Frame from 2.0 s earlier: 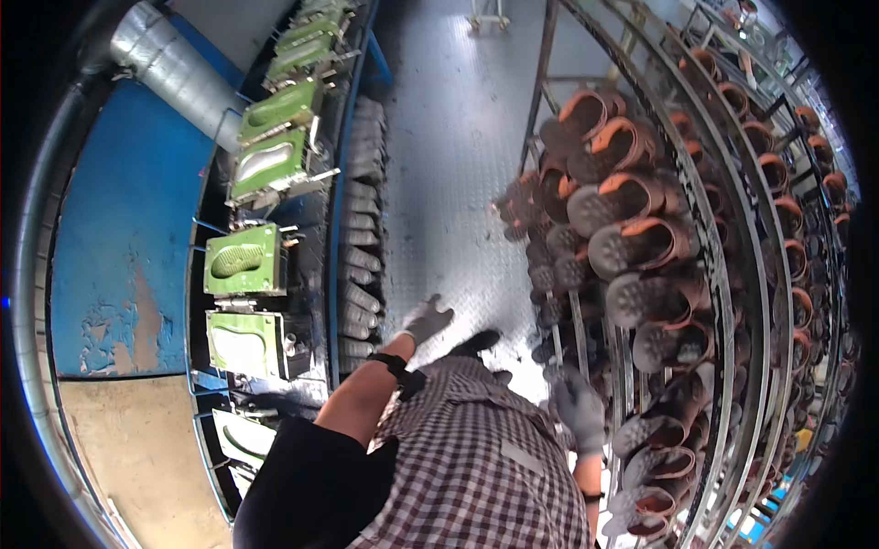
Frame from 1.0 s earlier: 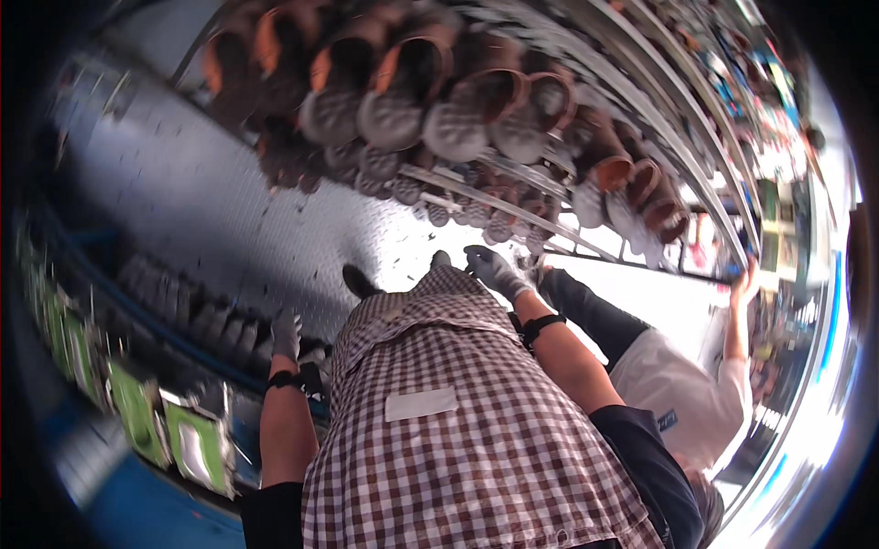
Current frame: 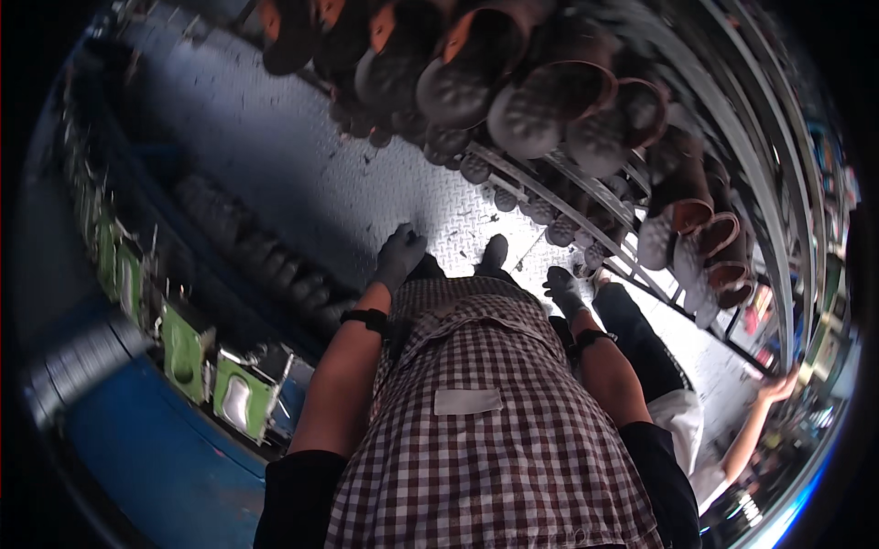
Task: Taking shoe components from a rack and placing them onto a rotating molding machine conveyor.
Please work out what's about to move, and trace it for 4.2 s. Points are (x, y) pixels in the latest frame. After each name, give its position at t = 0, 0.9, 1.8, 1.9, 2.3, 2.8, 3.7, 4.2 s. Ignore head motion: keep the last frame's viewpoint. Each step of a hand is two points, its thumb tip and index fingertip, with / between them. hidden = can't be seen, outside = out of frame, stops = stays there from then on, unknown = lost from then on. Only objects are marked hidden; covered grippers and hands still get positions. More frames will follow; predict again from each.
brown sandal upper with blue underside: hidden hidden (500, 221) (475, 231) (371, 255) (111, 203) (174, 10) outside
brown sandal upper with blue underside: hidden hidden hidden hidden (347, 260) (78, 218) (145, 4) outside
brown sandal upper with blue underside: hidden hidden hidden hidden (399, 239) (149, 283) outside outside
brown sandal upper with blue underside: hidden hidden hidden hidden (416, 221) (168, 186) hidden hidden
left hand: (424, 239)/(409, 224) (508, 218)/(502, 206) (498, 200)/(499, 198) (476, 212)/(478, 210) (348, 275)/(350, 271) (88, 193)/(82, 173) unknown
right hand: (548, 269)/(544, 269) (563, 238)/(566, 249) (559, 234)/(561, 238) (540, 241)/(542, 241) (415, 240)/(420, 239) (214, 307)/(155, 228) unknown

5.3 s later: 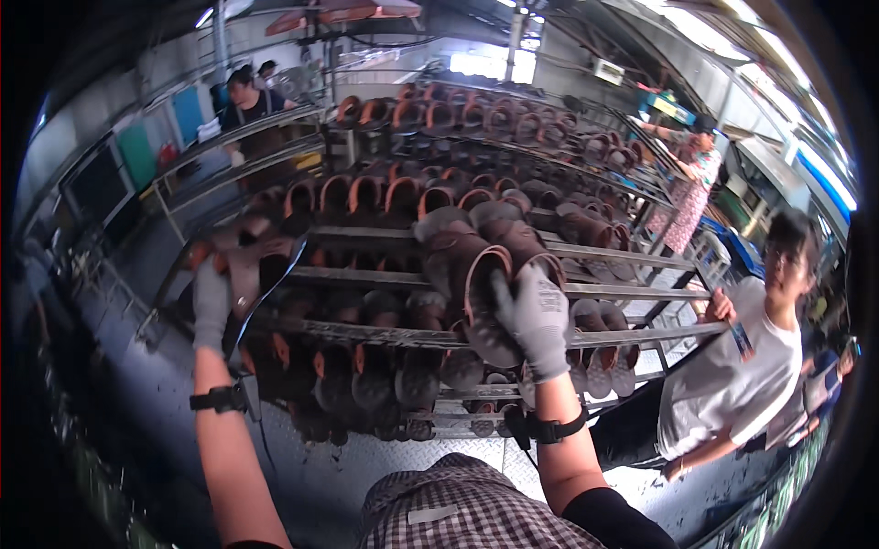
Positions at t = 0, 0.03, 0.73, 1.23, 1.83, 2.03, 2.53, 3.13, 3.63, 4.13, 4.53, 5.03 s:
brown sandal upper with blue underside: (261, 274) (258, 273) (256, 275) (235, 271) (247, 275) (252, 273) (247, 265) (226, 295) (191, 423) (120, 489) (82, 479) hidden
brown sandal upper with blue underside: (227, 247) (224, 246) (226, 242) (212, 245) (217, 245) (222, 243) (219, 246) (193, 256) (136, 438) (138, 520) (103, 512) hidden
brown sandal upper with blue underside: (467, 279) (467, 280) (468, 281) (479, 280) (468, 281) (469, 281) hidden hidden hidden (116, 433) (88, 426) (52, 408)
brown sandal upper with blue underside: (515, 244) (514, 245) (517, 245) (527, 255) (516, 246) (517, 244) hidden hidden hidden (114, 413) (85, 409) (49, 396)
left hand: (219, 263)/(221, 262) (221, 263)/(222, 260) (217, 258)/(216, 257) (215, 248)/(217, 243) (212, 267)/(210, 258) (220, 263)/(220, 257) (221, 261)/(228, 258) (202, 264)/(189, 258) (171, 428)/(163, 424) (132, 510)/(129, 516) unknown
right hand: (496, 275)/(517, 277) (498, 275)/(519, 277) (495, 276)/(516, 276) (489, 277)/(503, 273) (498, 278)/(518, 284) (501, 275)/(521, 277) (523, 265)/(539, 265) (359, 280)/(377, 242) (191, 423)/(179, 402) (121, 413)/(122, 409) (89, 409)/(89, 404) (51, 396)/(52, 392)

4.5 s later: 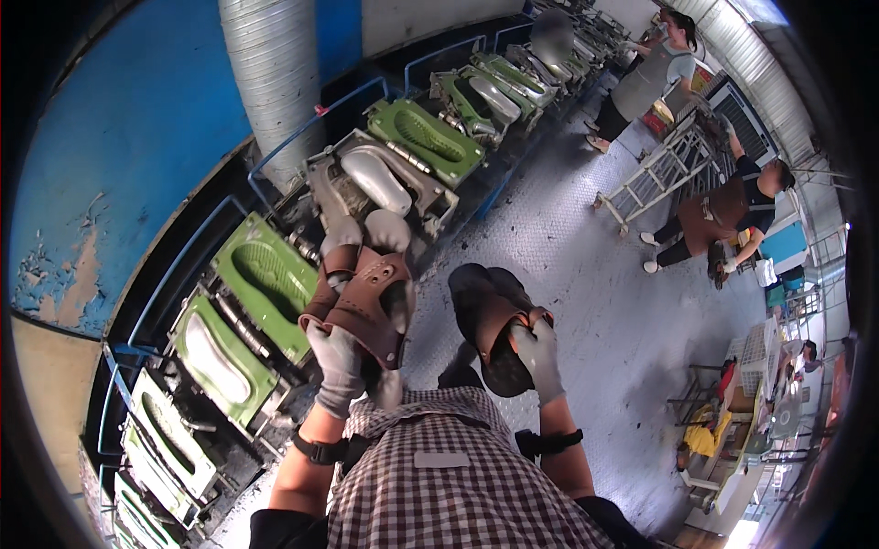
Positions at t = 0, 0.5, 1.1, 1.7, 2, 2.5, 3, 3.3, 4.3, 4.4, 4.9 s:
brown sandal upper with blue underside: (376, 295) (475, 133) (471, 100) (374, 141) (373, 208) (376, 220) (363, 213) (363, 184) stops
brown sandal upper with blue underside: (334, 274) (433, 141) (505, 85) (505, 85) (505, 85) (505, 85) (505, 85) (500, 90) (480, 113) (486, 122) (483, 107)
brown sandal upper with blue underside: (488, 327) (520, 131) (524, 75) stops
brown sandal upper with blue underside: (519, 309) (538, 122) hidden hidden hidden hidden hidden (539, 81) stops
left hand: (344, 312)/(332, 299) (463, 140)/(459, 139) (497, 104)/(496, 102) (354, 195)/(358, 201) (353, 234)/(377, 226) (365, 192)/(340, 196) (363, 195)/(347, 205) (401, 164)/(370, 163) (512, 142)/(505, 128) (494, 132)/(484, 132) (473, 102)/(462, 109)
right hand: (518, 323)/(526, 325) (540, 130)/(545, 134) (502, 126)/(492, 124) (402, 142)/(398, 134) (419, 243)/(392, 231) (394, 221)/(391, 216) (399, 183)/(389, 165) (502, 107)/(521, 98) (499, 131)/(494, 130) (496, 127)/(489, 121) (490, 106)/(481, 96)

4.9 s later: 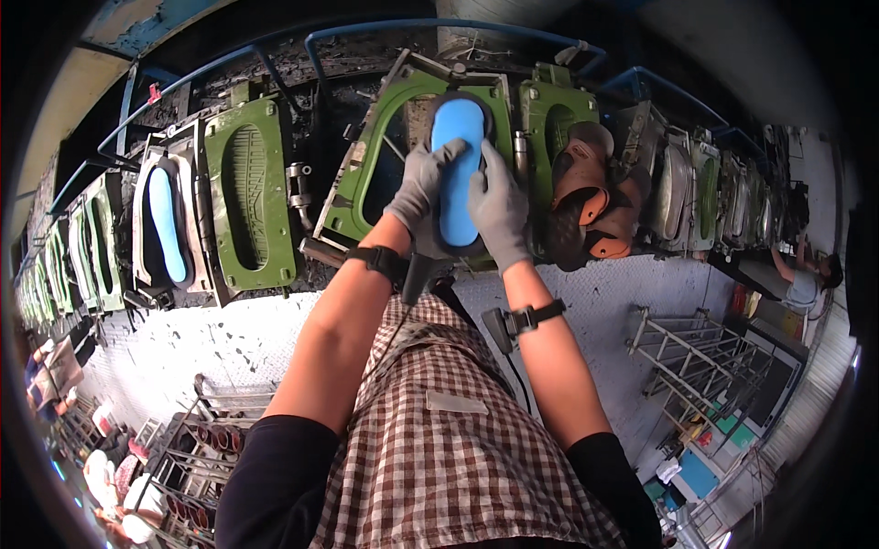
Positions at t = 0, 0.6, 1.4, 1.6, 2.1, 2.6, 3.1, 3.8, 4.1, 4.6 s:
brown sandal upper with blue underside: (580, 189) (580, 176) (691, 201) (707, 177) (684, 158) (662, 208) (664, 188) (676, 193) stops
brown sandal upper with blue underside: (618, 213) (614, 214) (742, 214) (742, 214) (742, 214) (742, 214) (742, 214) (768, 216) (765, 227) (776, 220)
left hand: (462, 145)/(452, 133) (560, 199)/(553, 163) (657, 181)/(641, 161) (647, 167)/(637, 167) (623, 206)/(623, 213) (658, 188)/(636, 172) (661, 165)/(633, 141) (740, 218)/(736, 187) (731, 236)/(729, 217) (727, 215)/(717, 210)
right hand: (479, 176)/(485, 146) (612, 236)/(647, 216) (697, 236)/(695, 220) (708, 208)/(709, 195) (665, 196)/(661, 186) (669, 222)/(672, 205) (669, 195)/(676, 185) (734, 235)/(732, 225) (750, 235)/(749, 231) (759, 234)/(758, 227)

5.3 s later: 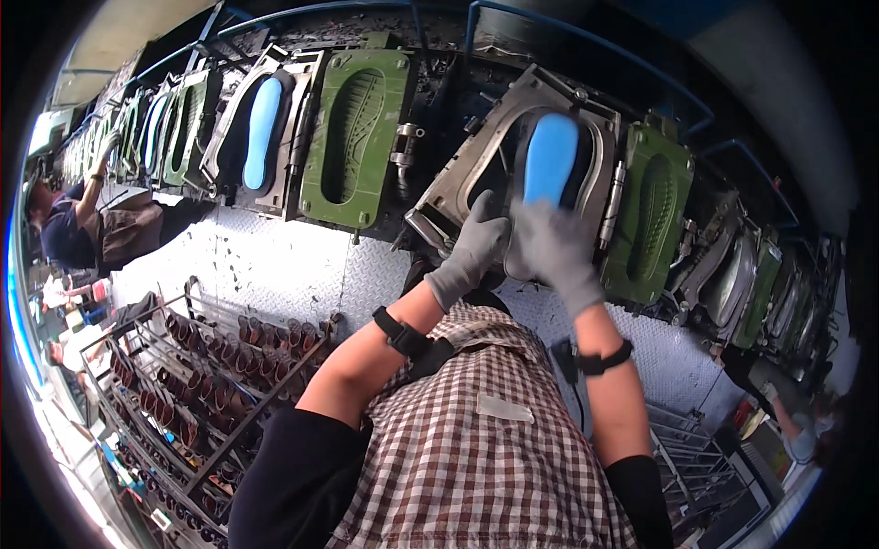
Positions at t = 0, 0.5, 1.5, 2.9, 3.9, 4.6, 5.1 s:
brown sandal upper with blue underside: (545, 172) (530, 214) (449, 135) stops
brown sandal upper with blue underside: hidden hidden hidden (361, 385) (412, 307) (765, 312) (771, 294)
brown sandal upper with blue underside: hidden hidden hidden hidden (371, 286) (755, 280) (778, 298)
brown sandal upper with blue underside: hidden hidden hidden hidden (533, 295) (760, 320) (785, 319)
brown sandal upper with blue underside: hidden hidden hidden hidden (586, 290) (776, 338) (788, 330)
left hand: (511, 227)/(506, 200) (529, 180)/(534, 178) (373, 372)/(367, 369) (356, 396)/(364, 392) (388, 318)/(372, 293) (758, 309)/(749, 301) (764, 313)/(765, 305)
right hand: (522, 232)/(514, 215) (538, 223)/(559, 212) (426, 336)/(405, 326) (311, 392)/(310, 395) (558, 330)/(573, 309) (763, 337)/(762, 343) (752, 328)/(756, 315)

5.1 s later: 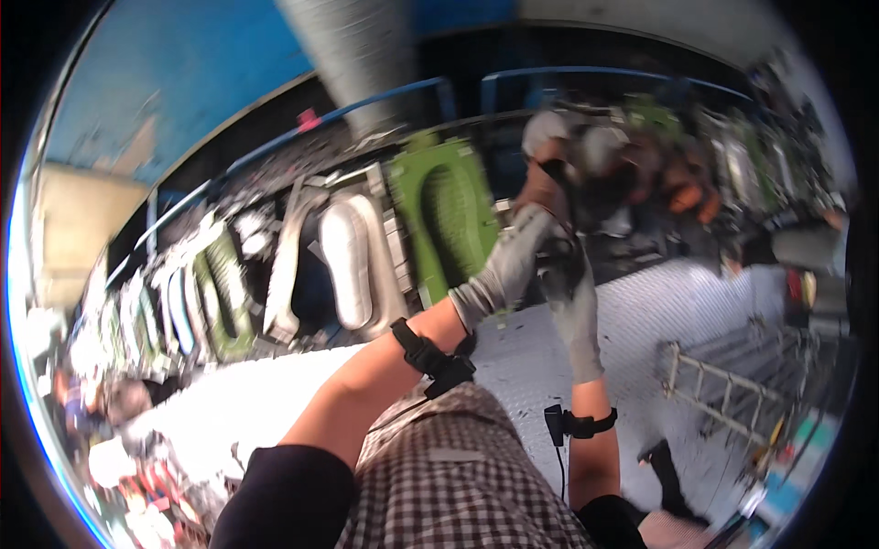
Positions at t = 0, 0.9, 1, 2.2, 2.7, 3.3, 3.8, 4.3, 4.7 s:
brown sandal upper with blue underside: (552, 192) (356, 273) (354, 275) (334, 261) stops
brown sandal upper with blue underside: (611, 165) (611, 165) (611, 165) (609, 180) (647, 190) (594, 180) (586, 221) (602, 183) (606, 174)
left hand: (552, 231)/(557, 216) (350, 319)/(334, 282) (352, 325)/(327, 283) (373, 267)/(338, 242) (590, 175)/(573, 165) (581, 251)/(570, 240) (580, 195)/(566, 196) (590, 197)/(548, 187) (653, 182)/(644, 156)
right hand: (566, 264)/(576, 236) (349, 338)/(347, 313) (348, 342)/(348, 316) (604, 206)/(626, 215) (662, 232)/(658, 217) (582, 232)/(576, 225) (588, 224)/(592, 206) (625, 199)/(624, 174) (724, 208)/(727, 202)

